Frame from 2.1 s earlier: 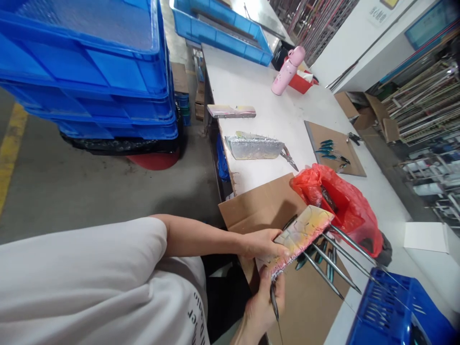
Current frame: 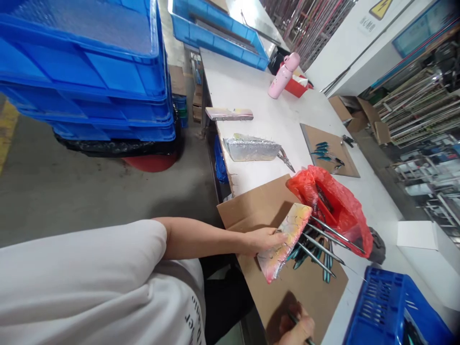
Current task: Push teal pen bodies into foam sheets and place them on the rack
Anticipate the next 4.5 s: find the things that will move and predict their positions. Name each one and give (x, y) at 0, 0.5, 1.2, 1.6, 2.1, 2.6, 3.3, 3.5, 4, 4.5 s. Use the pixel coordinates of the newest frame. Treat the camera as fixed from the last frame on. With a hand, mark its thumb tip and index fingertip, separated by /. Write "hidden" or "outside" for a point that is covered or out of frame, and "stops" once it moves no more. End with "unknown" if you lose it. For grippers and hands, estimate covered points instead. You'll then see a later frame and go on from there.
pink and yellow foam sheet with pens: (285, 241) (287, 244) (293, 247) (294, 248) (295, 249) (296, 250) (293, 248) (290, 246) (281, 236) (284, 239)
teal pen body: (303, 332) (315, 323) (304, 291) (303, 289) (300, 287) (299, 284) (309, 295) (312, 289) (314, 257) (316, 266)
left hand: (288, 237)/(289, 243) (290, 250)/(290, 250) (292, 258)/(293, 253) (290, 261)/(292, 255) (290, 263)/(292, 259) (288, 265)/(291, 257) (289, 259)/(292, 255) (291, 257)/(294, 253) (289, 233)/(289, 241) (291, 251)/(292, 246)
right hand: (306, 317)/(297, 306) (309, 306)/(316, 303) (299, 280)/(304, 270) (298, 278)/(302, 270) (297, 279)/(298, 270) (297, 281)/(297, 269) (296, 277)/(300, 269) (297, 270)/(301, 263) (323, 272)/(331, 271) (336, 290)/(336, 293)

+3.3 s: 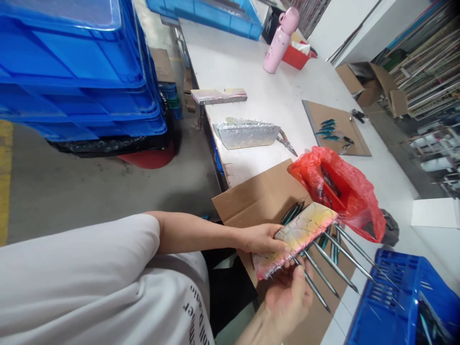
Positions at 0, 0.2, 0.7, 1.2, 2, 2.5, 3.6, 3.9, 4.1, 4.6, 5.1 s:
pink and yellow foam sheet with pens: (295, 240) (292, 238) (282, 227) (285, 231) (287, 233) (288, 233) (291, 234) stops
teal pen body: (313, 287) (317, 281) (319, 249) (320, 258) (322, 264) (320, 264) (320, 270) stops
teal pen body: hidden hidden hidden (334, 269) (317, 287) (312, 280) (304, 274) (306, 276) (305, 276) (314, 287) (317, 285)
left hand: (290, 252)/(294, 246) (292, 250)/(297, 245) (290, 224)/(291, 232) (292, 244)/(294, 236) (290, 253)/(299, 242) (291, 255)/(297, 240) (292, 260)/(298, 243) stops
right hand: (299, 268)/(304, 260) (301, 262)/(305, 253) (330, 261)/(338, 259) (344, 278)/(344, 280) (305, 276)/(311, 270) (304, 273)/(306, 266) (301, 272)/(302, 265) (301, 274)/(303, 267) (301, 274)/(303, 267) (300, 276)/(309, 270) (300, 272)/(307, 265)

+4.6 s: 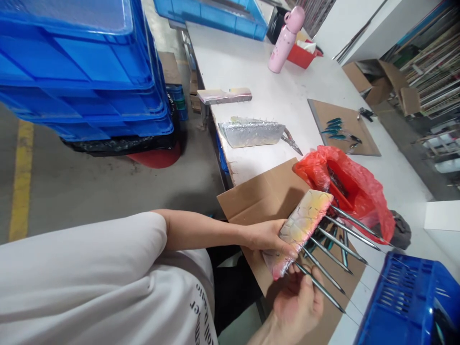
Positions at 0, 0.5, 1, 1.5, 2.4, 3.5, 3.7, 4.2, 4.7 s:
pink and yellow foam sheet with pens: (298, 233) (298, 232) (288, 224) (289, 224) (293, 228) stops
teal pen body: (323, 270) (327, 271) (327, 245) (325, 248) (327, 257) (326, 259) stops
teal pen body: (321, 287) (324, 285) (330, 264) (328, 266) (325, 274) (325, 276) stops
teal pen body: hidden hidden hidden (346, 277) (311, 282) (313, 285) (318, 291) stops
left hand: (298, 260)/(304, 243) (298, 259)/(305, 241) (296, 237)/(300, 235) (297, 241)/(301, 230) (299, 248)/(305, 233) stops
right hand: (305, 276)/(315, 270) (306, 272)/(313, 265) (343, 265)/(351, 264) (340, 279)/(345, 283) (305, 278)/(308, 271) (304, 280)/(308, 273) (304, 281)/(310, 275) (301, 278)/(306, 274) (299, 276)/(303, 273)

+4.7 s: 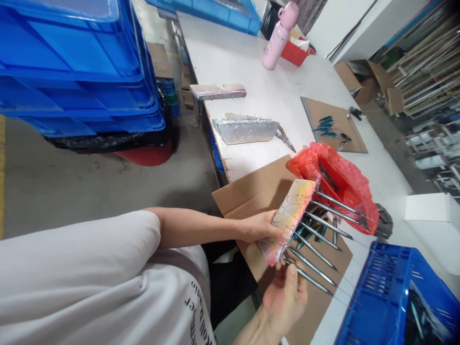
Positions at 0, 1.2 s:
pink and yellow foam sheet with pens: (287, 221) outside
right hand: (291, 266)/(295, 264) outside

